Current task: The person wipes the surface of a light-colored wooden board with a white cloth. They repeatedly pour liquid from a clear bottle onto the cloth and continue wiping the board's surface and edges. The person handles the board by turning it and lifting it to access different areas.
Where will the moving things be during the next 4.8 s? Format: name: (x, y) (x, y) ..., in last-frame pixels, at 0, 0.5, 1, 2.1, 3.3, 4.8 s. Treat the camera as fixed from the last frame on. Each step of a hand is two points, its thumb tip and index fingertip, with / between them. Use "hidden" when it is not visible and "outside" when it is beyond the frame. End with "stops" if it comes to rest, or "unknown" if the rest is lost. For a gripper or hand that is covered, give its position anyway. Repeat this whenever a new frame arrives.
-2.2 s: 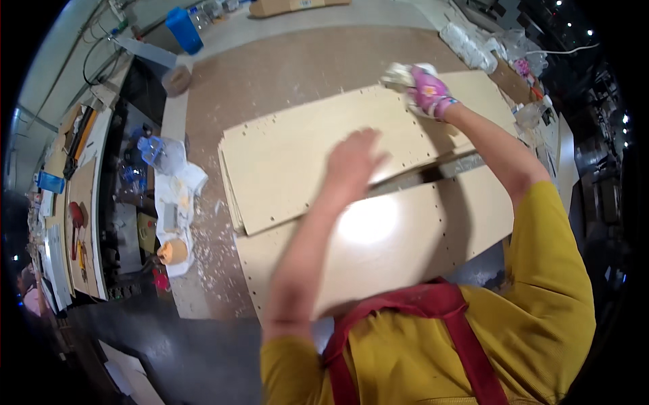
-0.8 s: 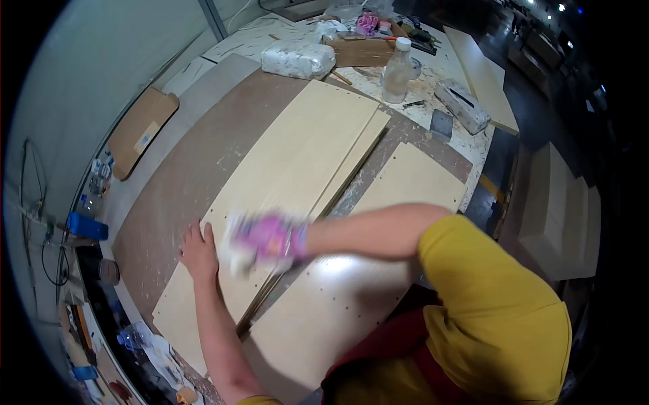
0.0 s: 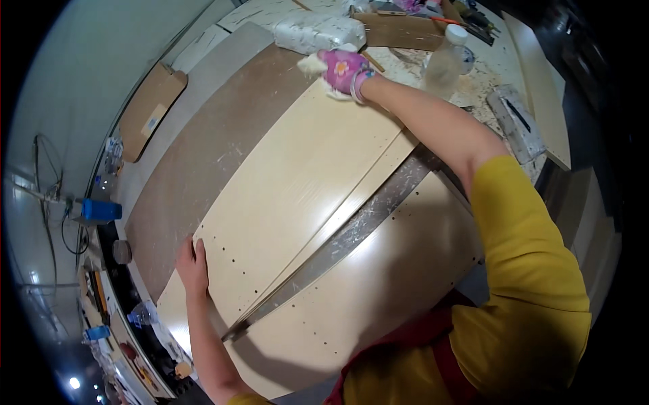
white cloth: (319, 69) (296, 273) (481, 20) (507, 177) (514, 138) (321, 82)
clear bottle with white cap: (443, 67) (443, 67) (443, 67) (452, 161) (469, 100) (447, 90)
left hand: (199, 242)/(193, 236) (196, 239)/(191, 233) (271, 204)/(260, 180) (453, 184)/(473, 143) (461, 114)/(471, 77) (205, 246)/(189, 235)
right hand: (322, 72)/(321, 65) (307, 285)/(295, 267) (484, 20)/(483, 11) (533, 153)/(514, 141) (535, 142)/(527, 123) (294, 117)/(293, 94)

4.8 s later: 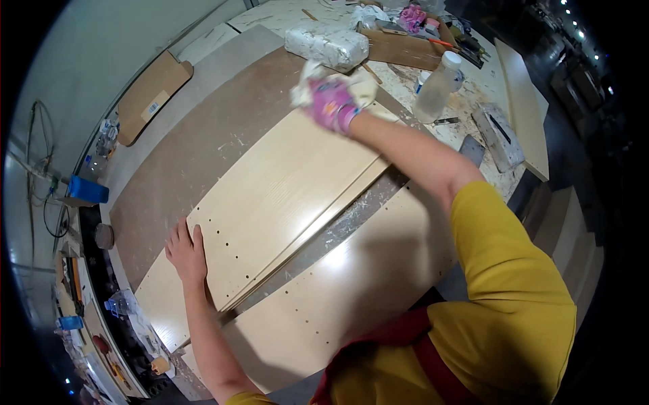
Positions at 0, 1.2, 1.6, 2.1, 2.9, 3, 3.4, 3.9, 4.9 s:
white cloth: (324, 86) (455, 140) (482, 175) (373, 306) (400, 266) (433, 212) (444, 270) (494, 242) (284, 332)
light wooden board: (264, 208) (279, 234) (353, 286) (346, 309) (346, 309) (346, 309) (346, 309) (342, 301) (260, 310)
left hand: (196, 232)/(181, 220) (172, 305)/(144, 315) (255, 388)/(217, 391) (312, 386)/(316, 378) (337, 385)/(328, 368) (338, 385)/(328, 368) (339, 386)/(326, 369) (313, 392)/(316, 372) (173, 385)/(153, 377)
right hand: (296, 116)/(297, 95) (473, 112)/(462, 107) (507, 155)/(493, 143) (406, 287)/(392, 261) (402, 279)/(396, 253) (423, 245)/(424, 216) (442, 290)/(441, 265) (481, 276)/(476, 258) (317, 334)/(262, 340)

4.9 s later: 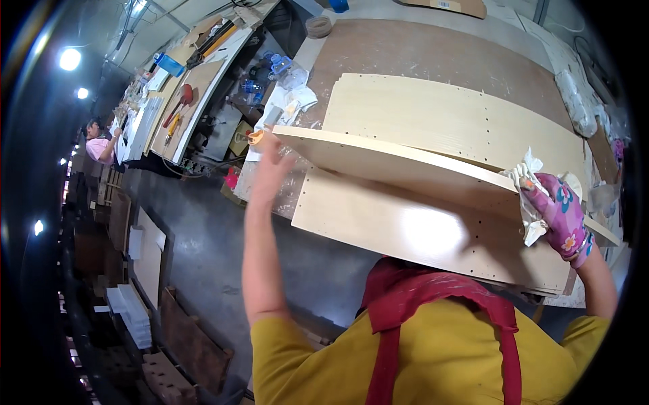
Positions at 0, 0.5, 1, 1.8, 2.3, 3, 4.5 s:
white cloth: (529, 194) (321, 109) (296, 108) (314, 131) (313, 129) (391, 137) (388, 114)
light wooden board: (446, 184) (453, 197) (447, 192) (453, 187) (448, 185) (447, 188) (443, 190)
left hand: (296, 152)/(276, 128) (297, 138)/(292, 130) (295, 142)/(293, 131) (302, 144)/(297, 131) (309, 145)/(303, 132) (309, 152)/(302, 138) (312, 155)/(305, 143)
right hand: (529, 220)/(521, 183) (312, 150)/(297, 133) (306, 157)/(289, 138) (341, 157)/(319, 142) (336, 152)/(323, 139) (415, 162)/(398, 134) (398, 122)/(388, 112)

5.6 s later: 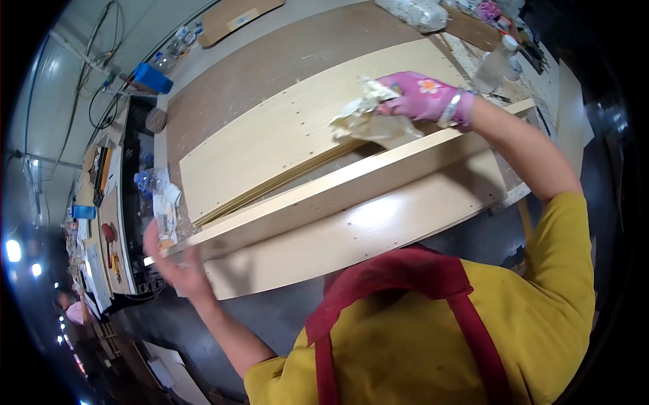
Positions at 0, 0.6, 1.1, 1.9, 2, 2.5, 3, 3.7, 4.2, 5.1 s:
white cloth: (367, 116) (543, 53) (491, 58) (461, 81) (459, 78) (442, 87) (524, 48) (513, 43) (496, 74) (464, 121)
light wooden board: (340, 192) (394, 163) (416, 151) (503, 153) (505, 144) (485, 177) (495, 149) stops
clear bottle with white cap: (495, 66) (495, 66) (495, 66) (495, 66) (495, 66) (495, 66) (498, 65) (502, 65) (459, 69) (428, 82)
left hand: (201, 247)/(165, 229) (296, 225)/(287, 194) (339, 194)/(349, 159) (413, 184)/(421, 159) (423, 99)/(412, 73) (440, 64)/(436, 66) (467, 104)/(459, 89) (477, 99)/(473, 79) (451, 90)/(456, 48) (405, 79)/(443, 64)
right hand: (377, 113)/(376, 103) (567, 40)/(552, 22) (510, 43)/(495, 36) (482, 64)/(468, 58) (482, 65)/(468, 60) (461, 63)/(456, 52) (540, 53)/(538, 41) (512, 52)/(511, 36) (508, 55)/(494, 47) (482, 93)/(465, 94)

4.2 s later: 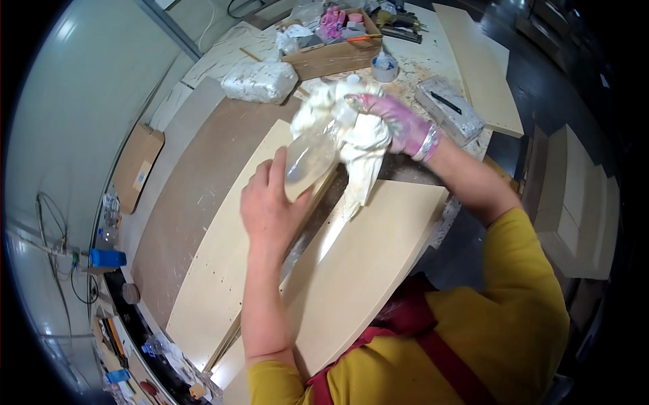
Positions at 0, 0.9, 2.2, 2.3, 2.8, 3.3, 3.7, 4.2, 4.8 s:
white cloth: (350, 132) (352, 193) (355, 219) (353, 219) (351, 228) (367, 202) (390, 181) (267, 264) (242, 283)
light wooden board: (340, 289) (340, 289) (340, 289) (340, 289) (340, 289) (285, 326) (274, 374) (290, 327) (275, 303)
clear bottle with white cap: (309, 157) (288, 196) (300, 74) (305, 76) (305, 106) (311, 99) stops
left hand: (309, 193)/(285, 151) (263, 215)/(284, 177) (317, 90)/(294, 71) (321, 91)/(298, 74) (319, 107)/(287, 90) (326, 370)/(286, 346) (301, 376)/(298, 361) (248, 385)/(239, 369) (231, 373)/(223, 357)
right hand: (351, 96)/(332, 98) (357, 147)/(339, 162) (374, 186)/(350, 187) (371, 186)/(347, 188) (375, 193)/(353, 193) (392, 167)/(376, 172) (422, 148)/(404, 143) (330, 286)/(312, 270) (261, 323)/(245, 313)

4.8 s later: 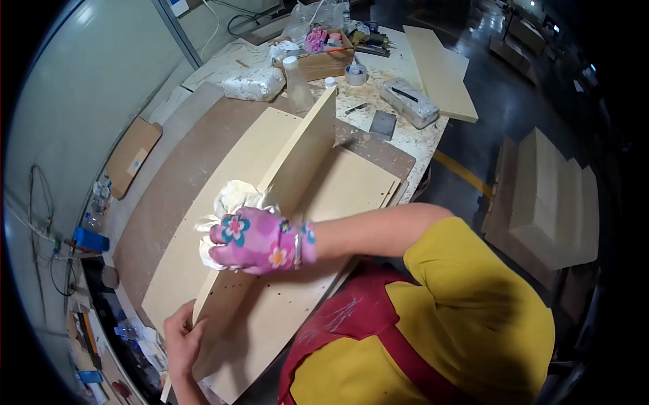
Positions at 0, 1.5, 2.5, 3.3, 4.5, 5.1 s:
white cloth: (231, 208) (324, 88) (228, 265) (189, 343) (180, 373) (180, 397)
light wooden board: (259, 238) (255, 238) (251, 298) (236, 328) (235, 316) (216, 348)
left hand: (206, 322)/(200, 303) (197, 328)/(194, 311) outside/(176, 397) outside/(179, 394) outside/(174, 395) outside/(180, 394)
right hand: (243, 254)/(229, 240) (327, 87)/(318, 77) (268, 263)/(237, 280) (222, 348)/(194, 358) (191, 373)/(169, 375) (191, 398)/(182, 400)

